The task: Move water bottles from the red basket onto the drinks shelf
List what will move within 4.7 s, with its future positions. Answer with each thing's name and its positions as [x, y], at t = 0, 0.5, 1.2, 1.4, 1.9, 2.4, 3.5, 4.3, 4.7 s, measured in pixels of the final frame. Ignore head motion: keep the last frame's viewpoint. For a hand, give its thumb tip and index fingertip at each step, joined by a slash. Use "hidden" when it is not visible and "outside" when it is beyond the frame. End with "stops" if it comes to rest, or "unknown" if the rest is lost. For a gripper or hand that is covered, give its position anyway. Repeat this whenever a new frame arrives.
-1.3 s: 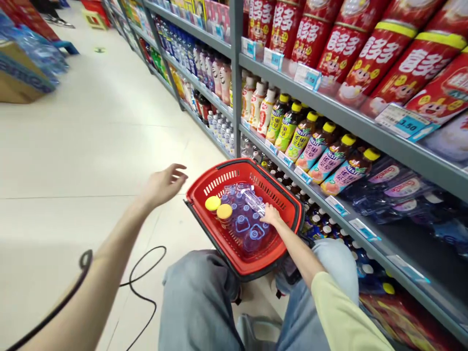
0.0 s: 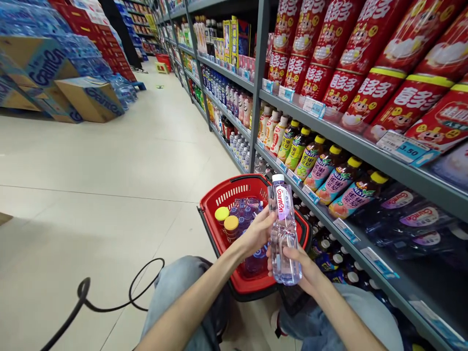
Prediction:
clear water bottle with white cap: [284, 231] [280, 243] [312, 232] [329, 227] [320, 232] [318, 229] [426, 239] [411, 218] [398, 215]
left hand: [278, 213]/[286, 205] [277, 241]/[278, 209] [287, 236]/[287, 217] [305, 260]/[296, 223] [289, 239]/[299, 244] [290, 236]/[289, 237] [273, 283]/[277, 266] stops
right hand: [282, 250]/[273, 249] [279, 254]/[272, 240] [298, 250]/[296, 227] [307, 234]/[312, 218] [327, 226]/[326, 213] [325, 224]/[323, 214] [372, 225]/[412, 220] [379, 220]/[420, 218] [371, 218]/[403, 211]

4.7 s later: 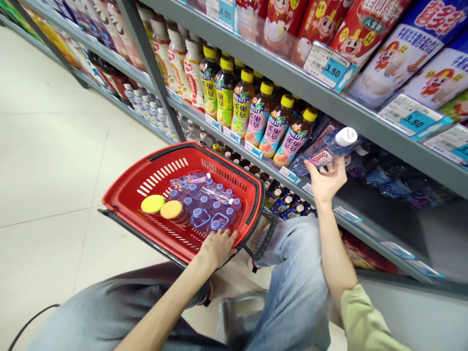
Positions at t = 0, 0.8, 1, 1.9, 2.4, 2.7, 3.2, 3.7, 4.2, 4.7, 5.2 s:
clear water bottle with white cap: [190, 180] [190, 180] [190, 180] [190, 180] [190, 180] [190, 180] [190, 180] [192, 180] [195, 168] [245, 179] [262, 201]
left hand: [235, 250]/[236, 232] [235, 249]/[235, 233] [235, 249]/[235, 233] [234, 245]/[232, 231] [209, 216]/[212, 213] [179, 197]/[175, 195] [175, 195]/[174, 185] [182, 190]/[180, 181] [185, 179]/[172, 171] [236, 204]/[222, 199] [252, 232]/[239, 210]
right hand: [305, 161]/[328, 148] [307, 156]/[327, 144] [308, 156]/[326, 147] [311, 163]/[323, 156] [243, 271]/[229, 247] [236, 264]/[222, 253] [227, 260]/[220, 255] [234, 263]/[218, 252] [222, 256]/[219, 243] [229, 172]/[235, 165] [253, 169]/[253, 171]

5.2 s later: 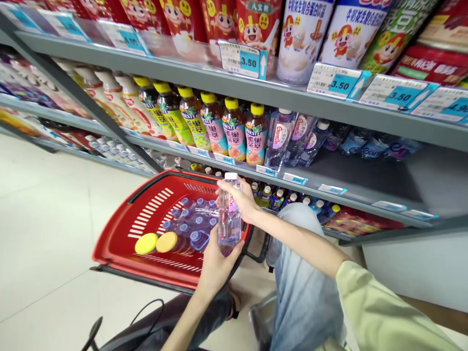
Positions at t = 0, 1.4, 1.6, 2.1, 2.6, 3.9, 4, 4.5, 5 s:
clear water bottle with white cap: [230, 212] [231, 206] [234, 207] [234, 210] [225, 219] [256, 181] [273, 172] [329, 165] [328, 157]
left hand: [242, 240]/[226, 223] [231, 238]/[222, 227] [222, 237]/[232, 234] [223, 234]/[236, 233] [238, 245]/[222, 234] [237, 257]/[231, 256] stops
right hand: [216, 182]/[223, 183] [231, 168]/[227, 176] [237, 163]/[228, 175] [235, 166]/[231, 174] [217, 224]/[220, 202] [248, 191]/[259, 157] [263, 181]/[279, 148] [317, 178]/[345, 142] [321, 166]/[343, 138]

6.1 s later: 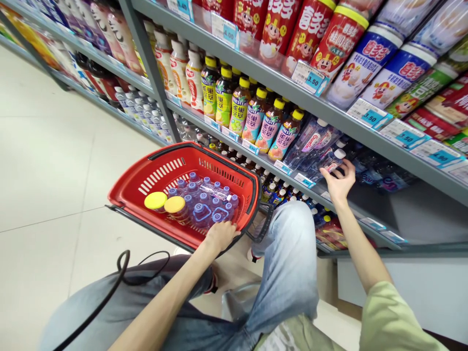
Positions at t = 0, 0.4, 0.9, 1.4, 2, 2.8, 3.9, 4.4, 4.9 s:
clear water bottle with white cap: [215, 192] [215, 192] [215, 192] [215, 192] [214, 193] [213, 191] [251, 196] [244, 192] [245, 197]
left hand: [240, 232]/[232, 230] [239, 232]/[233, 230] [240, 233]/[232, 230] [240, 233]/[233, 231] [241, 237]/[235, 234] [231, 229]/[225, 221] [254, 225]/[241, 200] [233, 221]/[231, 195] [242, 218]/[233, 200]
right hand: [321, 170]/[341, 160] [321, 170]/[342, 160] [335, 169]/[348, 169] [271, 179]/[274, 177] [227, 202]/[229, 199] [210, 182]/[213, 179] [254, 169]/[255, 174] [251, 167]/[256, 172] [246, 171]/[249, 177]

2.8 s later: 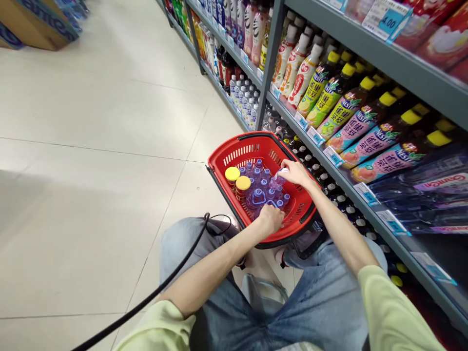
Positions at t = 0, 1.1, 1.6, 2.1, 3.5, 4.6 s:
clear water bottle with white cap: [277, 182] [326, 208] [319, 200] [315, 205] [316, 201] hidden
left hand: [283, 226]/[279, 215] [313, 237]/[307, 206] [292, 222]/[301, 197] [301, 223]/[297, 200] [305, 227]/[299, 204] [288, 235]/[294, 235]
right hand: [279, 173]/[282, 171] [338, 181]/[337, 186] [336, 177]/[338, 185] [326, 179]/[326, 186] [319, 185]/[322, 174] unknown

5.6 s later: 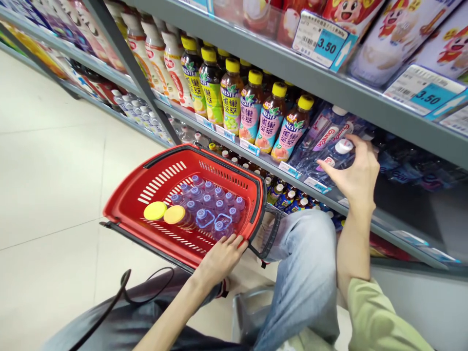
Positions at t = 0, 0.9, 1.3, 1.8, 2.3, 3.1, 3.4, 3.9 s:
clear water bottle with white cap: [338, 159] [353, 171] stops
red can with orange-yellow lid: [177, 216] [177, 216] [177, 216] [177, 216] [174, 221] [201, 200] [237, 183] [270, 179]
left hand: [237, 253]/[245, 246] [239, 250]/[246, 243] [231, 239]/[236, 232] [165, 204]/[169, 200] [182, 215]/[184, 202] [196, 203]/[211, 190] [242, 196]/[230, 168] [264, 209]/[261, 192]
right hand: [323, 161]/[344, 137] [340, 166]/[364, 152] [341, 168]/[361, 160] [260, 216]/[253, 206] [232, 272]/[225, 261] [217, 230]/[216, 197] [231, 200]/[239, 167] [274, 177]/[264, 170]

